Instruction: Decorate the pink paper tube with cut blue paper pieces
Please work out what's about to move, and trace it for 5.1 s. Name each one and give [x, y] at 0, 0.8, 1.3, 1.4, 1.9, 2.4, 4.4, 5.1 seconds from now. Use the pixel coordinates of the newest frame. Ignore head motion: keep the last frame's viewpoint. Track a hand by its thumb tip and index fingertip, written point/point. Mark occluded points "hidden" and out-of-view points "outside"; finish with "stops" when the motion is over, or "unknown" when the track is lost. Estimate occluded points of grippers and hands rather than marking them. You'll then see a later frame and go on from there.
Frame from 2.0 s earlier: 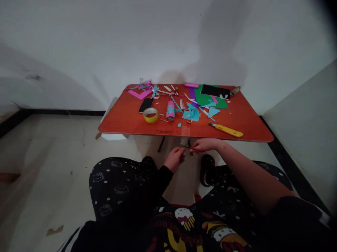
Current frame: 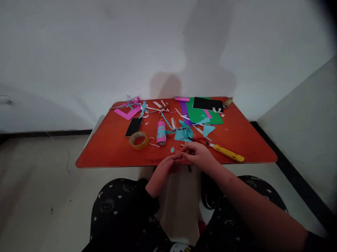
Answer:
fringed blue paper piece: hidden hidden hidden hidden [181, 126] [178, 133] [177, 141] [178, 144]
piece of clear tape: [180, 155] [174, 151] [191, 130] hidden hidden hidden hidden hidden
left hand: [174, 159]/[181, 157] [165, 147]/[176, 153] [176, 137]/[176, 140] [178, 132]/[176, 135] [167, 131]/[168, 129] [179, 137]/[178, 137] [163, 133]/[163, 126] [170, 131]/[168, 129]
right hand: [180, 154]/[181, 155] [175, 151]/[176, 155] [191, 131]/[190, 130] [190, 133]/[185, 129] [187, 133]/[183, 127] [179, 134]/[187, 126] [183, 135]/[186, 124] [184, 138]/[188, 126]

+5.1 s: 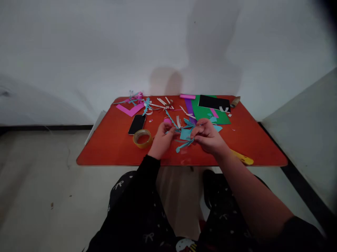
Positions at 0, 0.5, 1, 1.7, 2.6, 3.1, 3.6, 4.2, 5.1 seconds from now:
fringed blue paper piece: [186, 144] [184, 148] [182, 134] [181, 134] [171, 133] [157, 135] [160, 138] stops
left hand: [177, 130]/[174, 128] [189, 144]/[180, 139] [184, 137]/[171, 134] [184, 137]/[171, 134] [171, 136]/[160, 133] [157, 135]/[147, 131] [159, 133]/[150, 133] [161, 132]/[152, 132] [160, 130]/[151, 131]
right hand: [194, 138]/[198, 126] [190, 141]/[194, 131] [184, 134]/[187, 135] [181, 135]/[186, 136] [176, 128]/[179, 128] [165, 136]/[170, 127] [172, 135]/[179, 123] stops

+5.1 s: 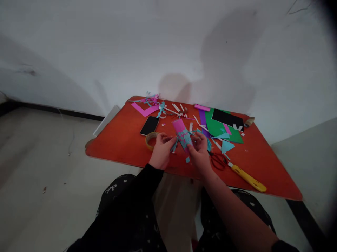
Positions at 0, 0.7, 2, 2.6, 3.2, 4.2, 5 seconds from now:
right hand: [188, 144]/[196, 134] [187, 145]/[195, 132] [185, 146]/[195, 130] [185, 147]/[194, 128] [185, 148]/[192, 129] [183, 147]/[191, 128] [185, 147]/[193, 128]

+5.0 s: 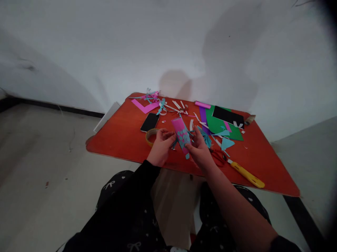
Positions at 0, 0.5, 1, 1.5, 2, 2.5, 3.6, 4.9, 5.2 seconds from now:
pink paper tube with blue decorations: [182, 134] [183, 134] [181, 136] [175, 137] [193, 162] [194, 160] [198, 146] [199, 142] [198, 142]
fringed blue paper piece: [174, 144] [176, 145] [178, 145] [189, 156] [205, 171] [206, 168] hidden [193, 151] [195, 150]
left hand: [177, 135]/[167, 132] [180, 138]/[169, 132] [176, 131]/[166, 124] [175, 131]/[166, 115] [196, 158]/[198, 133] [198, 152]/[200, 129] [197, 156]/[206, 131] [199, 141]/[189, 132] [198, 139]/[187, 129]
right hand: [185, 144]/[193, 125] [187, 144]/[195, 124] [187, 144]/[197, 124] [199, 136]/[198, 134] [206, 139]/[204, 137] [207, 140]/[205, 143] [195, 149]/[206, 124] [202, 146]/[215, 120] [202, 144]/[214, 119]

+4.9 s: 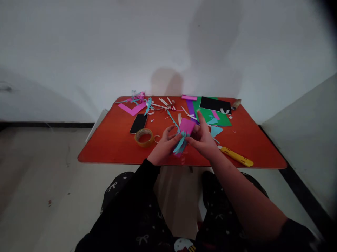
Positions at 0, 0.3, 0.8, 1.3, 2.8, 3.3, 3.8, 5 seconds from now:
fringed blue paper piece: [180, 144] [182, 143] [184, 144] [186, 144] [187, 146] [188, 146] [187, 142] [187, 140]
left hand: [183, 133]/[176, 127] [181, 132]/[173, 125] [183, 136]/[169, 124] unknown
right hand: [185, 138]/[196, 111] [184, 135]/[194, 110] [183, 136]/[193, 111] [184, 137]/[194, 112] [184, 137]/[199, 109] [184, 137]/[198, 108] [193, 131]/[195, 132] [188, 131]/[190, 133]

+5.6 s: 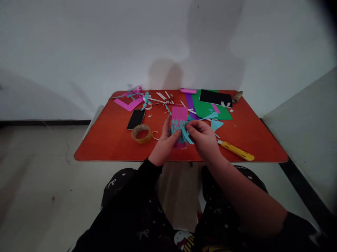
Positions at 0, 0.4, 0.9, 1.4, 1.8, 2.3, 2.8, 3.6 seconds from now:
left hand: [181, 129]/[170, 115] [182, 130]/[166, 115] [182, 131]/[165, 117] [186, 133]/[169, 116] [187, 135]/[171, 116] [186, 132]/[172, 116] [182, 130]/[174, 117] [174, 125]/[183, 125]
right hand: [186, 126]/[187, 128] [184, 128]/[186, 128] [183, 128]/[187, 129] [185, 129]/[184, 120] [187, 131]/[184, 122] [186, 131]/[183, 122] [186, 129]/[183, 122] [182, 125]/[179, 122]

